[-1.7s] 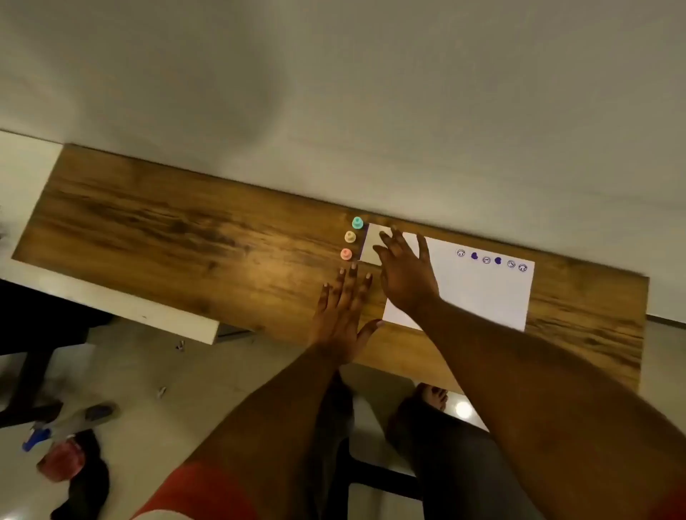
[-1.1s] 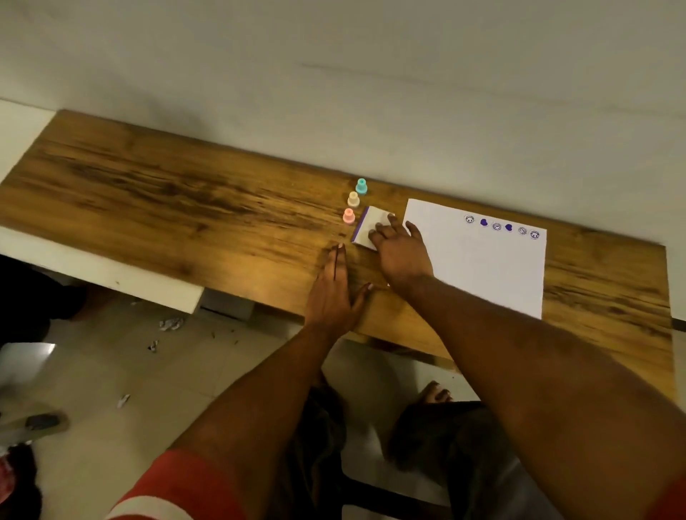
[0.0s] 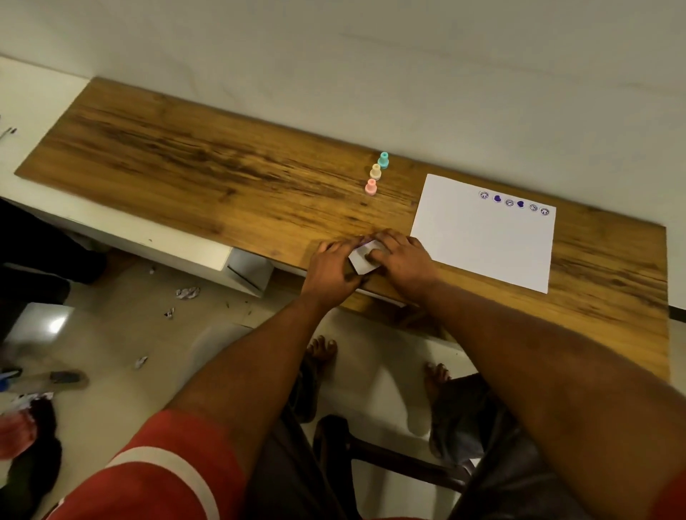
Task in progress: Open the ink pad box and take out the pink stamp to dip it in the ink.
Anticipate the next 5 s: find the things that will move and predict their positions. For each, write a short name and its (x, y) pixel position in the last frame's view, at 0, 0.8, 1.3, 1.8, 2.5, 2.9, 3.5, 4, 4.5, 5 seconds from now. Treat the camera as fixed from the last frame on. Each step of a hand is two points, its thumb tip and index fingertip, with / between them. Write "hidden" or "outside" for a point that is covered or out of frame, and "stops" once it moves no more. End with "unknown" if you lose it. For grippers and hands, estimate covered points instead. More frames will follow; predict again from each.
ink pad box with white lid: (367, 256) (364, 250) (368, 240) (367, 238) (364, 236) (361, 232) (355, 241) stops
pink stamp: (371, 187) (371, 187) (371, 187) (371, 187) (371, 187) (369, 188) (330, 198) (320, 228) (322, 232) (327, 233)
left hand: (370, 274)/(359, 240) (369, 266)/(347, 244) (369, 267)/(341, 239) (369, 266)/(342, 239) (369, 265)/(336, 235) (373, 259)/(336, 223) (317, 228)/(306, 215) (316, 236)/(310, 224) (321, 240)/(312, 226) (320, 240)/(314, 227)
right hand: (376, 270)/(366, 250) (377, 253)/(368, 235) (366, 222)/(366, 221) (362, 219)/(359, 215) (360, 231)/(357, 211) (365, 174)/(381, 177) (338, 190)/(346, 189) (325, 226)/(328, 222) (316, 232)/(323, 223) (321, 231)/(329, 222)

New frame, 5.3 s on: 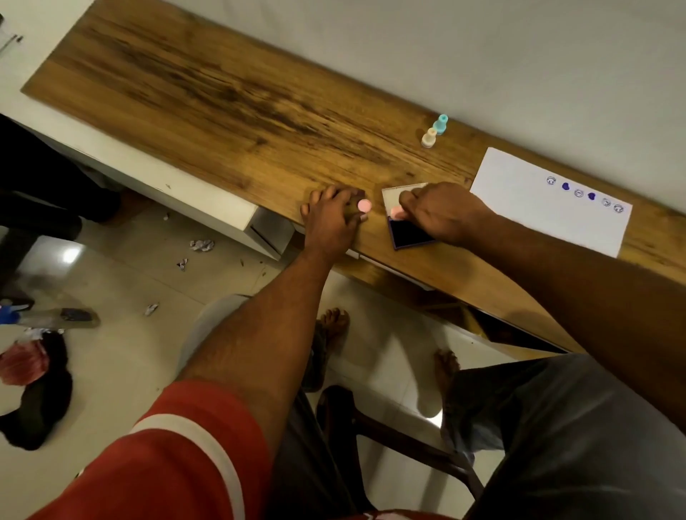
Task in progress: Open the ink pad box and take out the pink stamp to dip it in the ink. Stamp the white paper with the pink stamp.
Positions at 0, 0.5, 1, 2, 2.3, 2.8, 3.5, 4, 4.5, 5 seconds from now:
pink stamp: (398, 212) (402, 236) (453, 214) (554, 171) (543, 171) (537, 171) (591, 142) (608, 165) (473, 168) (375, 196)
left hand: (362, 214)/(358, 193) (397, 253)/(391, 205) (398, 247)/(393, 213) (539, 225)/(522, 184) (535, 225)/(519, 185) (535, 226)/(520, 185) (537, 219)/(529, 171) (427, 199)/(415, 168) (368, 222)/(362, 196) (372, 215)/(369, 196)
right hand: (401, 217)/(405, 204) (405, 238)/(410, 227) (413, 244)/(409, 224) (570, 156)/(551, 178) (553, 159)/(548, 176) (548, 163)/(555, 172) (604, 136)/(576, 158) (628, 159)/(591, 180) (472, 166)/(474, 161) (373, 196)/(373, 190)

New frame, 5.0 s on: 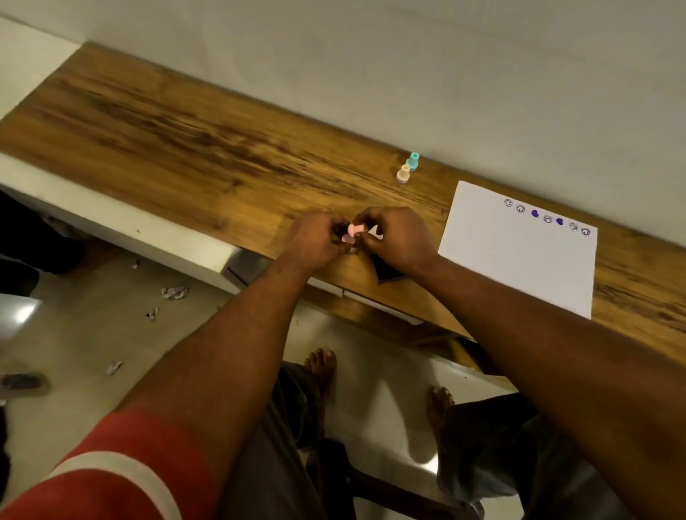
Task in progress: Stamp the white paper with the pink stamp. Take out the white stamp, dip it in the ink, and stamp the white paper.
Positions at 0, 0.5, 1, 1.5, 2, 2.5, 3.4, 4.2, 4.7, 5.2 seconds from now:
ink pad box with white lid: (386, 264) (386, 264) (386, 264) (386, 264) (386, 264) (386, 264) (386, 264) (386, 264) (388, 241) (390, 238)
pink stamp: (357, 229) (349, 239) (347, 224) (345, 210) stops
cream-white stamp: (403, 173) (403, 173) (403, 173) (403, 173) (403, 177) (403, 182) (365, 231) (390, 260) (381, 265) (435, 240)
cream round stamp cap: hidden hidden hidden hidden hidden hidden (359, 237) (359, 255) stops
left hand: (355, 249)/(350, 230) (353, 251)/(346, 201) (353, 250)/(343, 202) (355, 253)/(332, 196) (356, 252)/(327, 196) (354, 239)/(329, 180) (366, 247)/(360, 229) (366, 264)/(365, 240) (381, 281)/(377, 240) (384, 277)/(377, 245)
right hand: (355, 230)/(355, 224) (349, 235)/(349, 230) (348, 238)/(347, 225) (347, 209)/(353, 200) (366, 174)/(384, 158) (406, 180)/(414, 177) (360, 233)/(370, 231) (391, 264)/(399, 254) (391, 275)/(388, 257) (396, 278)/(390, 258)

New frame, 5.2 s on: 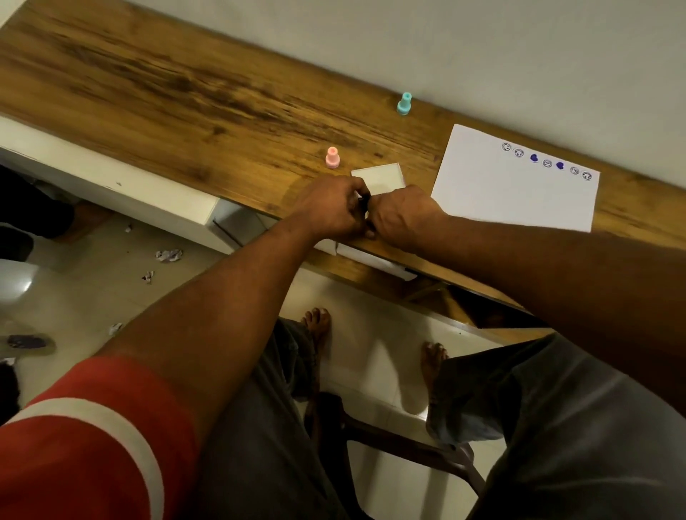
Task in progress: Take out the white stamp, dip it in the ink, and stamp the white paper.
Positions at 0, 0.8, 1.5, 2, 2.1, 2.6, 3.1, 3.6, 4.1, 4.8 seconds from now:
cream-white stamp: (427, 186) (518, 141) (501, 136) (516, 118) (520, 114) (539, 92) (514, 140) (361, 196) (351, 199) (341, 197)
left hand: (372, 224)/(365, 192) (495, 201)/(485, 141) (486, 209)/(474, 153) (485, 208)/(477, 150) (484, 208)/(477, 150) (488, 185)/(464, 140) (408, 210)/(391, 168) (355, 214)/(344, 186) (352, 214)/(346, 189) (341, 203)/(332, 186)
right hand: (384, 225)/(379, 206) (525, 136)/(526, 154) (504, 130)/(515, 142) (499, 133)/(509, 137) (502, 136)/(509, 141) (545, 87)/(536, 111) (513, 139)/(505, 152) (362, 200)/(360, 185) (349, 199)/(347, 184) (340, 199)/(328, 186)

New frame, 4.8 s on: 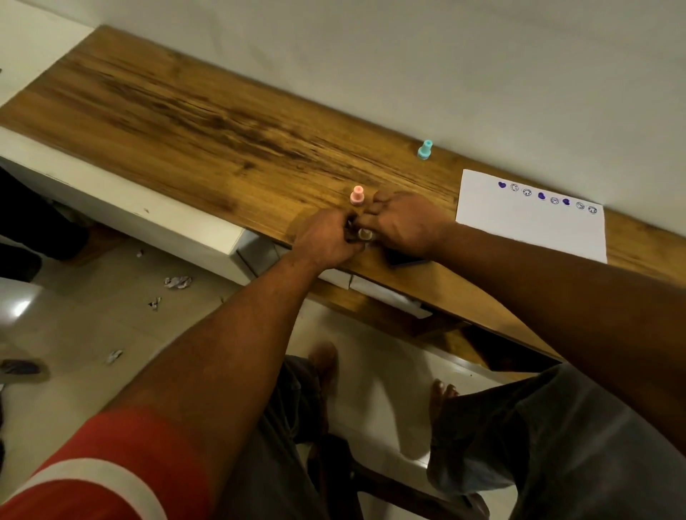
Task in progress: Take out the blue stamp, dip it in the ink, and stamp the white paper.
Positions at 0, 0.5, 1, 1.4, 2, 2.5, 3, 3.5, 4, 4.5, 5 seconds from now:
cream-white stamp: (366, 234) (342, 218) stops
blue stamp: (424, 150) (425, 148) (405, 161) (381, 213) (389, 225) (396, 252) (391, 251) (433, 229) (496, 175) (490, 177) (489, 178)
blue round stamp cap: hidden hidden hidden hidden (384, 227) (374, 248) stops
left hand: (366, 240)/(357, 223) (354, 225)/(333, 204) (359, 204)/(338, 189) (383, 219)/(370, 197) (389, 232)/(380, 211) (378, 253)/(374, 233) (388, 251)/(383, 220) (436, 207)/(442, 191) (493, 243)/(483, 196) stops
right hand: (368, 236)/(356, 223) (426, 146)/(455, 136) (400, 162)/(410, 159) (381, 206)/(383, 210) (394, 222)/(397, 234) (397, 252)/(407, 244) (411, 261)/(405, 243) (434, 229)/(443, 233) (505, 166)/(516, 179) (497, 172)/(509, 179) (499, 171)/(504, 179)

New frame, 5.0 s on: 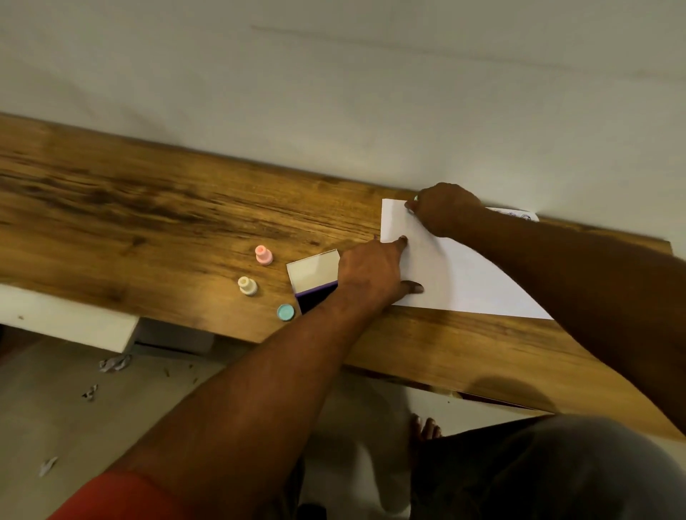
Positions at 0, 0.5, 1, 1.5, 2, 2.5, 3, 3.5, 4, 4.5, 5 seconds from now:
ink pad box with white lid: (314, 282) (314, 282) (314, 282) (320, 289) (314, 281) (335, 284) (317, 279) stops
blue stamp: (413, 202) (472, 196) (437, 217) (319, 292) (330, 279) (341, 266) (415, 203) (403, 166) (406, 197) (458, 204) (448, 229)
left hand: (420, 281)/(401, 229) (421, 280)/(401, 232) (422, 272)/(399, 222) (326, 333)/(310, 271) (311, 328)/(301, 292) (328, 323)/(313, 270) (421, 274)/(403, 219) (420, 275)/(400, 223) (420, 276)/(401, 221) (421, 277)/(401, 227) (426, 277)/(404, 227)
right hand: (414, 199)/(425, 204) (482, 185)/(472, 218) (445, 207)/(445, 238) (317, 291)/(334, 285) (320, 312)/(319, 291) (332, 270)/(353, 271) (417, 192)/(434, 202) (406, 169)/(426, 169) (406, 193)/(421, 193) (468, 194)/(472, 223) (454, 221)/(470, 252)

